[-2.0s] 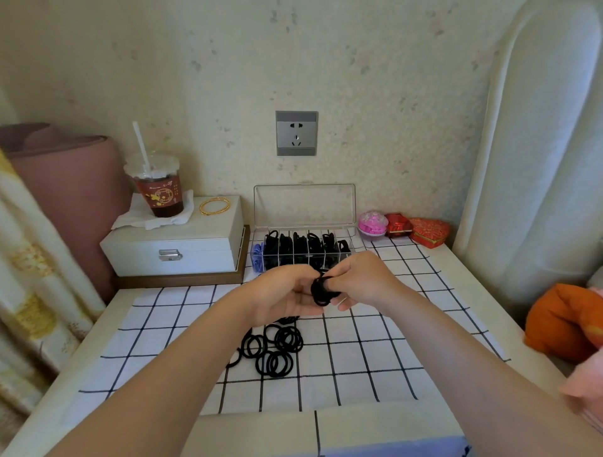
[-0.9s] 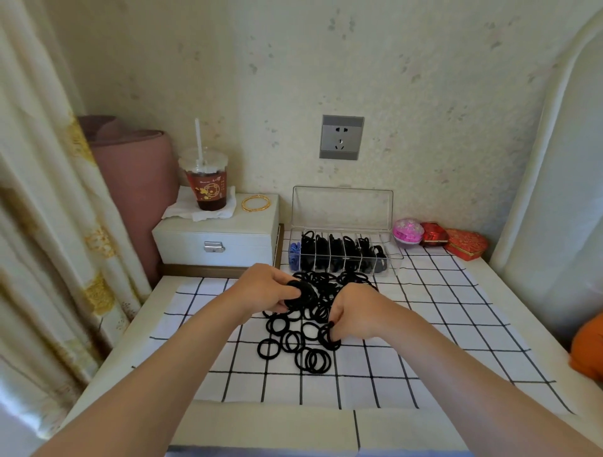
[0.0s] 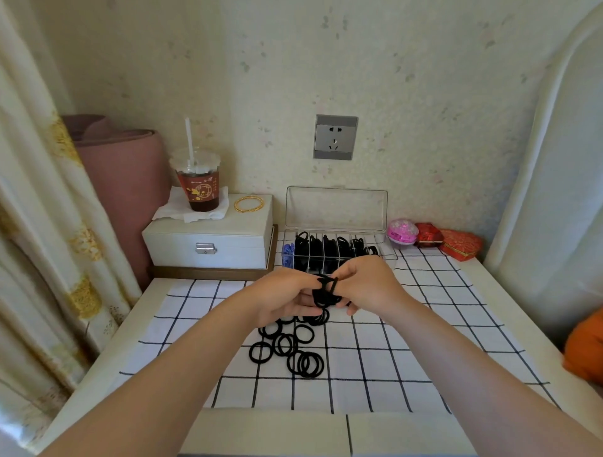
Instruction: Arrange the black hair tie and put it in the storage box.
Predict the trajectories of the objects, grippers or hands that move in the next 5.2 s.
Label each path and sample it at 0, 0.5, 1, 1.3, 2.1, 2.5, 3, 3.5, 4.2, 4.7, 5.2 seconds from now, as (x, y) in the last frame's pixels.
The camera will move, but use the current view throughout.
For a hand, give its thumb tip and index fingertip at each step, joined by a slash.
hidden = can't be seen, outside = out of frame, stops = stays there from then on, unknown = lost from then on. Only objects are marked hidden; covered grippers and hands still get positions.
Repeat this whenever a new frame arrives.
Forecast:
bunch of black hair ties: (325, 291) (327, 287) (328, 288) (339, 283) (363, 245) (364, 249) (360, 250) (352, 252) (365, 250) stops
bunch of black hair ties: (306, 365) (306, 365) (306, 365) (306, 365) (306, 365) (306, 365) (306, 365) (306, 365) (307, 364) (323, 351) (326, 322)
left hand: (324, 284)/(333, 286) (323, 284)/(332, 278) (334, 282)/(333, 275) (337, 275)/(339, 265) (365, 245)/(362, 222) (368, 247)/(369, 231) (363, 247)/(362, 232) (343, 249)/(345, 237) (287, 340)/(295, 337) (293, 330)/(299, 331) (272, 315)/(283, 315)
right hand: (324, 287)/(328, 286) (329, 274)/(331, 269) (329, 279)/(326, 283) (340, 276)/(336, 276) (367, 234)/(368, 235) (375, 242)/(363, 240) (372, 252)/(371, 264) (371, 250)/(348, 243) (294, 365)/(314, 350) (313, 352)/(314, 343) (324, 321)/(312, 321)

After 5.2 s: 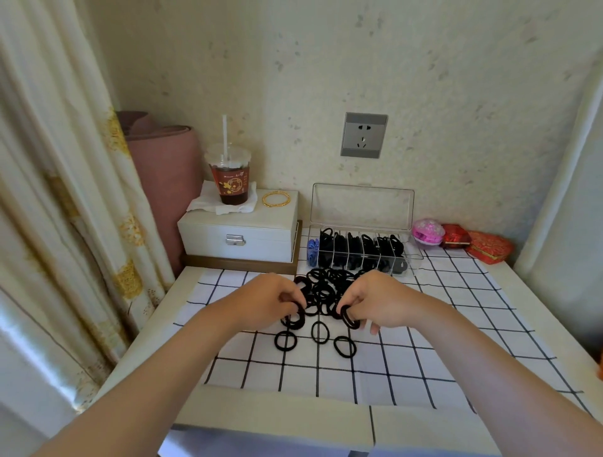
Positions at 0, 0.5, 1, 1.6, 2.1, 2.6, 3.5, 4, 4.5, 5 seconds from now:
bunch of black hair ties: (351, 317) (343, 337) (320, 330) (334, 303) (316, 328) (331, 297) (313, 312) (323, 284) (337, 287) (344, 277)
left hand: (298, 306)/(309, 306) (290, 325)/(300, 327) (284, 299)/(291, 297) (283, 288)/(286, 291) (285, 305)/(298, 303) (277, 319)/(295, 323) (278, 302)/(288, 297) (322, 283)/(328, 282) (338, 277)/(349, 274) (342, 273)/(349, 265)
right hand: (349, 315)/(337, 314) (342, 328)/(345, 334) (325, 320)/(322, 328) (333, 293)/(317, 295) (318, 318)/(307, 323) (335, 285)/(313, 293) (316, 302)/(303, 304) (326, 283)/(318, 281) (339, 283)/(333, 282) (346, 270)/(344, 266)

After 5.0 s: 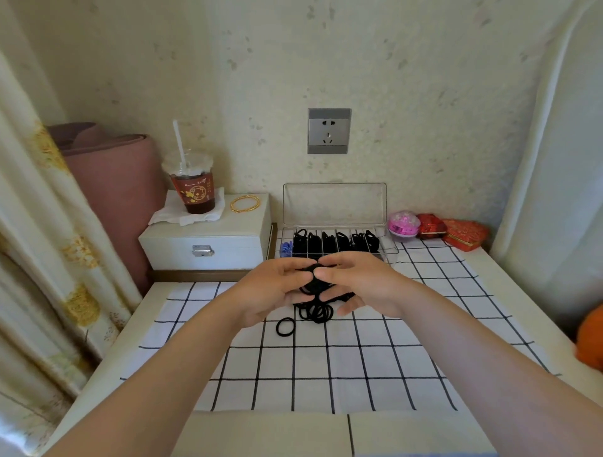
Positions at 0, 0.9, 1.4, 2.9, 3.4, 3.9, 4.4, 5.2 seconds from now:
bunch of black hair ties: (317, 280) (373, 243) (376, 236) (379, 239) (382, 245) (375, 245) stops
left hand: (312, 277)/(320, 267) (363, 232)/(368, 235) (369, 242)/(373, 222) (383, 239)/(385, 227) (387, 253)/(387, 234) (371, 255)/(373, 231) (296, 303)/(301, 301) (290, 287)/(291, 290)
right hand: (316, 274)/(315, 269) (373, 240)/(371, 240) (384, 230)/(382, 228) (402, 249)/(387, 252) (397, 243)/(384, 236) (386, 248)/(379, 237) (322, 294)/(311, 296) (310, 296)/(313, 304)

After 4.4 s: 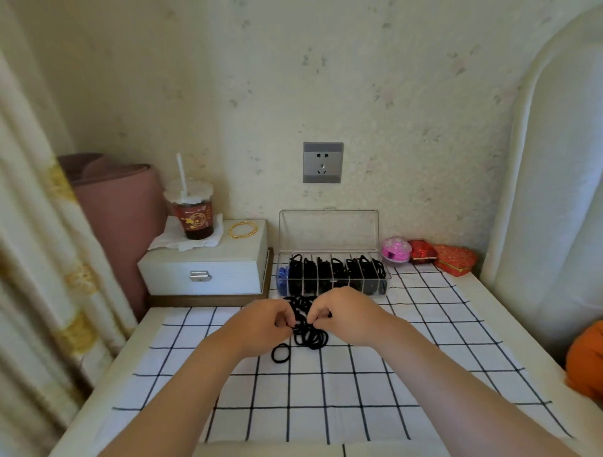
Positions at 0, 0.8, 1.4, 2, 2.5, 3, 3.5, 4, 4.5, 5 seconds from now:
bunch of black hair ties: (303, 325) (295, 318) (305, 300) (262, 303) (263, 304) (287, 298) (288, 301) (259, 304) (250, 308) (234, 314)
left hand: (292, 330)/(296, 327) (285, 312)/(287, 316) (300, 288)/(310, 299) (261, 298)/(260, 304) (261, 298)/(259, 305) (287, 301)/(287, 302) (287, 290)/(292, 302) (257, 300)/(259, 298) (242, 307)/(248, 302) (229, 312)/(235, 305)
right hand: (316, 320)/(306, 322) (305, 322)/(308, 330) (303, 297)/(304, 300) (312, 320)/(289, 318) (293, 323)/(301, 328) (293, 287)/(288, 302) (289, 295)/(288, 306) (287, 332)/(287, 330) (270, 304)/(263, 309) (272, 323)/(275, 318)

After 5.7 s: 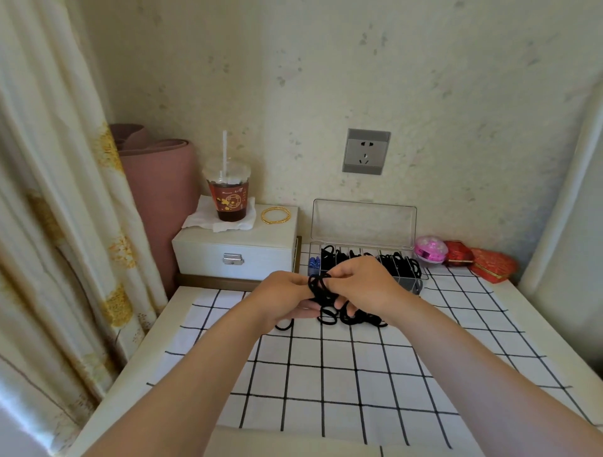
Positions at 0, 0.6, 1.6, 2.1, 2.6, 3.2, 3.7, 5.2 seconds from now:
bunch of black hair ties: (322, 290) (326, 302) (411, 257) (408, 259) (403, 269) (402, 268) (409, 267) (397, 264)
left hand: (321, 288)/(324, 288) (324, 299)/(333, 296) (384, 246)/(385, 247) (404, 262)/(403, 237) (405, 261)/(411, 253) (409, 265)/(412, 255) (412, 266)/(419, 262) (388, 281)/(393, 268)
right hand: (322, 281)/(321, 282) (328, 300)/(328, 295) (417, 253)/(419, 252) (414, 252)/(412, 256) (424, 272)/(411, 268) (420, 271)/(413, 272) (429, 264)/(414, 264) (415, 281)/(397, 269)

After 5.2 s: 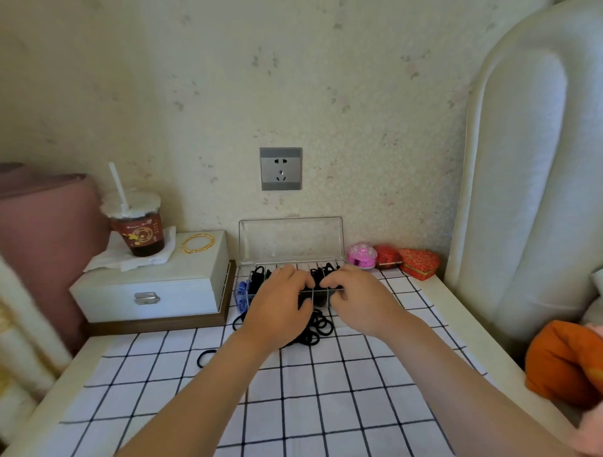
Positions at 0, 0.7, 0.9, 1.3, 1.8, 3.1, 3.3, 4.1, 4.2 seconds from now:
pile of black hair ties: (316, 327) (279, 342) (292, 356) (289, 362) stops
small bunch of black hair ties: hidden hidden hidden hidden (242, 344) (237, 339) (231, 341) (238, 351) (232, 344)
small bunch of black hair ties: hidden (269, 320) (269, 320) (267, 322) (273, 330) (265, 329) (266, 333) (263, 335) (262, 348)
left hand: (309, 297)/(314, 284) (243, 344)/(255, 333) (260, 342)/(268, 326) (244, 339)/(263, 321) (224, 320)/(240, 319) (238, 334)/(240, 331) (234, 337)/(244, 334) (242, 344)/(242, 349) (239, 336)/(239, 340)
right hand: (336, 293)/(320, 283) (291, 350)/(272, 328) (304, 349)/(282, 342) (286, 320)/(266, 311) (291, 314)/(269, 308) (265, 321)/(250, 317) (279, 328)/(247, 322) (261, 329)/(249, 332) (262, 339)/(249, 337)

